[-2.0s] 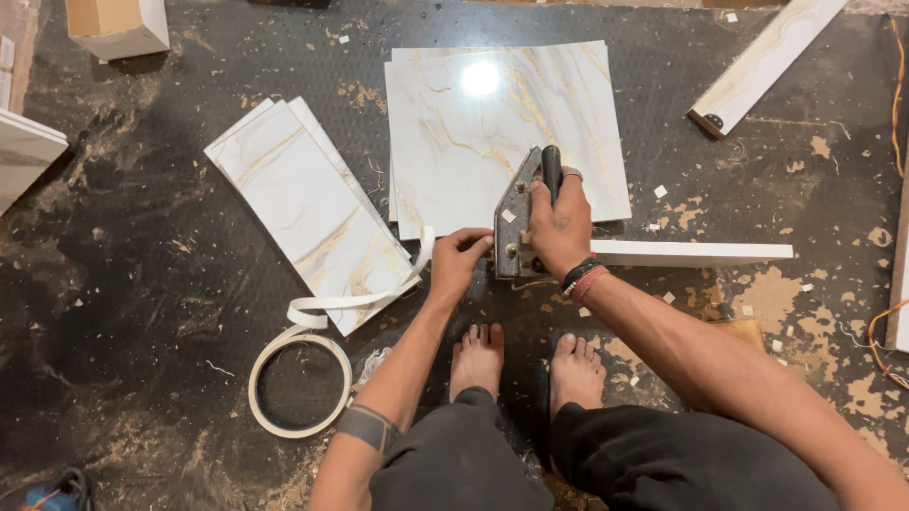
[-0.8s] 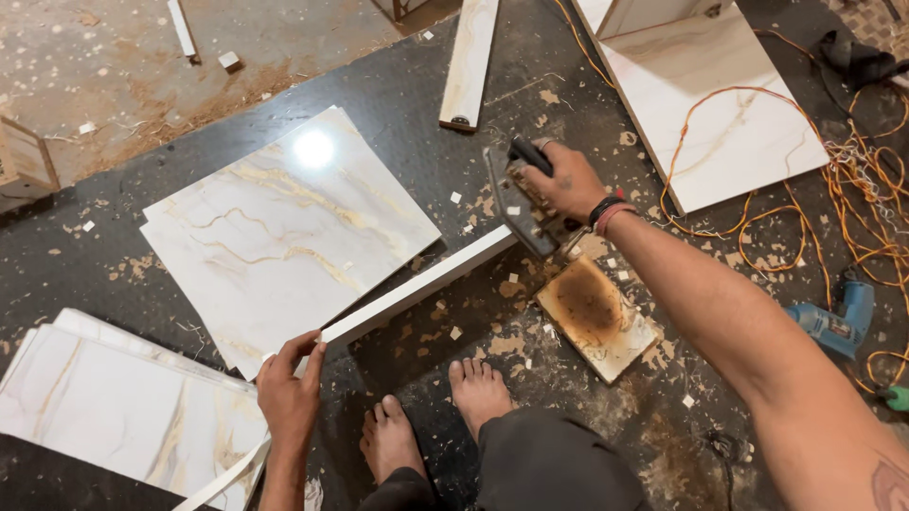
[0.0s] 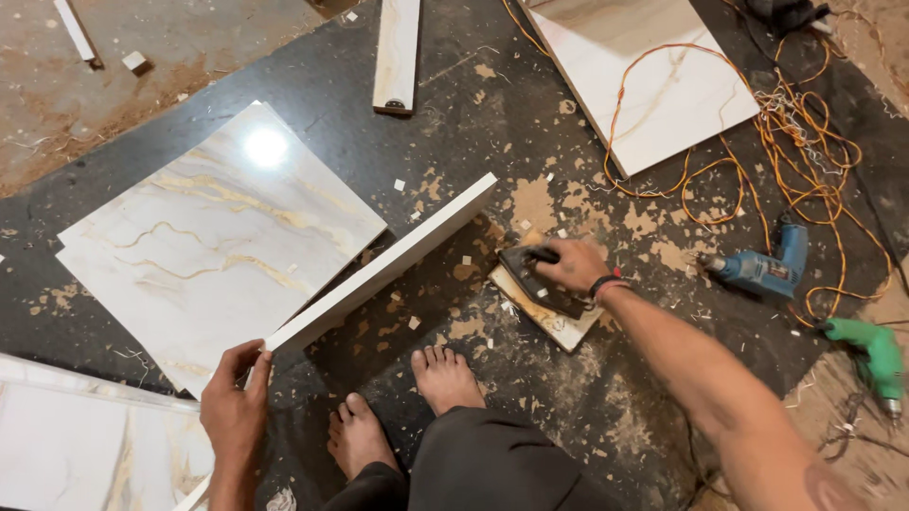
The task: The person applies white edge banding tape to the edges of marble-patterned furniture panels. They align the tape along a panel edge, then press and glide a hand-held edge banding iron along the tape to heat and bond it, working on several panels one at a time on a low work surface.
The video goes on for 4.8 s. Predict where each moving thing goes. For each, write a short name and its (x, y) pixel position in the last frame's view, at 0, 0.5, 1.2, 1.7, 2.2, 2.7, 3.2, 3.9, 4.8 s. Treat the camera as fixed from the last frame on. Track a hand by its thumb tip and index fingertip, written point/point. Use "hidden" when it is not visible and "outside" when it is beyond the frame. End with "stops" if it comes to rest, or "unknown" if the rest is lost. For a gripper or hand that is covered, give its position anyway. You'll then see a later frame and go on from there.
metal iron with black handle: (540, 281) (539, 259) stops
marble-patterned panel with white edge: (384, 267) (379, 268) (355, 281) (365, 269) (363, 250) (361, 255) (348, 261) (360, 254) (354, 263)
white edge banding tape with roll: (193, 495) outside outside (135, 505) (140, 477) (123, 481) (118, 474) (162, 433) (110, 488)
left hand: (267, 354)/(257, 344) (271, 351)/(261, 339) (261, 348)/(252, 336) (261, 348)/(252, 335) (257, 333)/(249, 323) (332, 290)/(301, 252) (299, 314)/(267, 299) (297, 311)/(271, 292) (295, 316)/(270, 301)
right hand: (530, 259)/(534, 250) (398, 267)/(390, 234) (353, 286)/(351, 268) (377, 220)/(392, 215) (300, 263)/(303, 224) (306, 242)/(329, 241) (307, 231)/(335, 237) (403, 153)/(433, 167) (398, 255)/(361, 222)

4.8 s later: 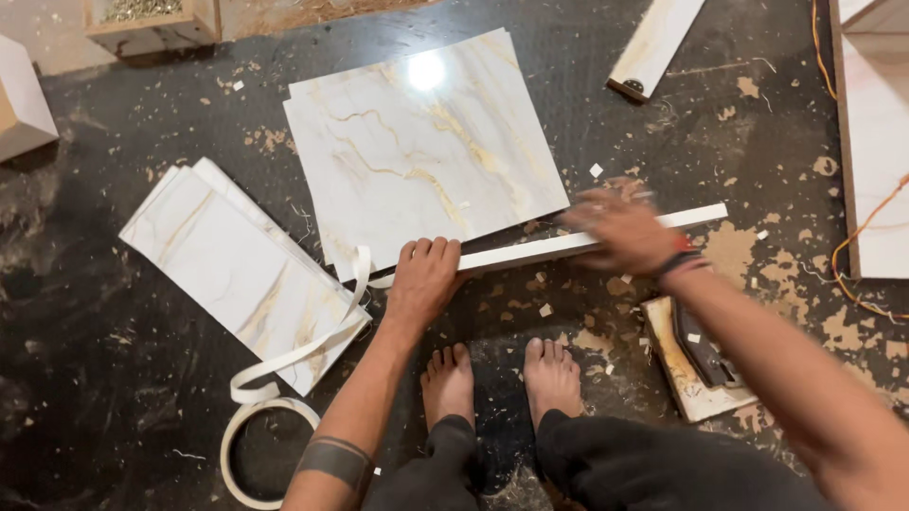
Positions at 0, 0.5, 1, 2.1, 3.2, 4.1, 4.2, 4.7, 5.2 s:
marble-patterned panel with white edge: (540, 251) (565, 246) (544, 250) (566, 262) (657, 286) (649, 282) (644, 283) (642, 266) (644, 260)
white edge banding tape with roll: (295, 355) (309, 356) (319, 347) outside outside outside outside (556, 274) (334, 411)
left hand: (466, 274)/(454, 250) (455, 274)/(453, 234) (461, 279)/(453, 243) (608, 256)/(614, 206) (601, 257)/(598, 227) (601, 271)/(577, 254) (601, 271)/(584, 233) (575, 234)/(557, 203) (548, 226)/(537, 191)
right hand: (580, 262)/(562, 213) (447, 287)/(446, 224) (696, 163)/(714, 132) (565, 255)/(568, 210) (722, 247)/(793, 170) (717, 236)/(717, 193) (714, 231)/(716, 187) (741, 212)/(767, 134) (743, 338)/(755, 329)

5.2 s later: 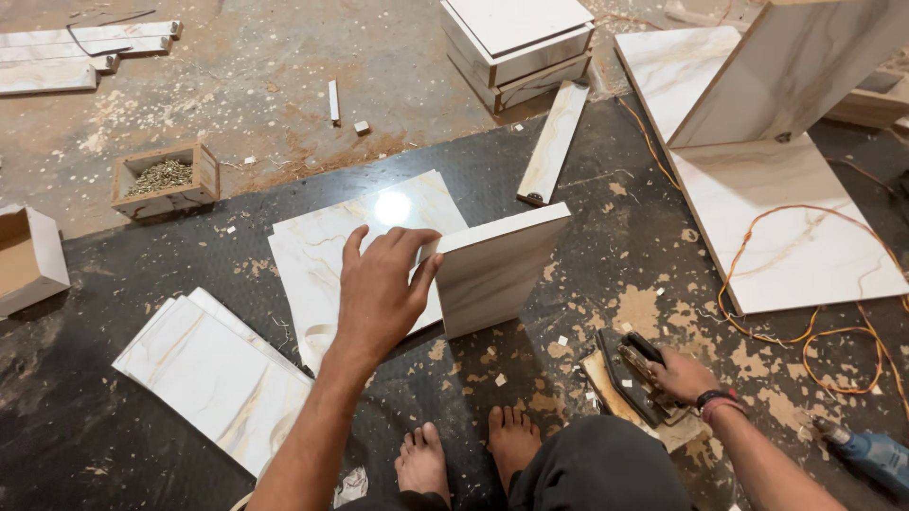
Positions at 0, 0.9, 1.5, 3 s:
metal iron with black handle: (639, 376) (602, 212) (475, 238) (468, 236)
marble-patterned panel with white edge: (496, 270) (480, 286) (455, 305) (465, 302)
white edge banding tape with roll: (315, 348) (271, 407) (242, 474) (356, 424)
left hand: (436, 256)/(431, 240) (443, 260)/(435, 244) (438, 258)/(424, 241) (437, 303)/(413, 264)
right hand: (634, 354)/(645, 348) (609, 136)/(608, 117) (471, 158)/(496, 138) (456, 161)/(493, 162)

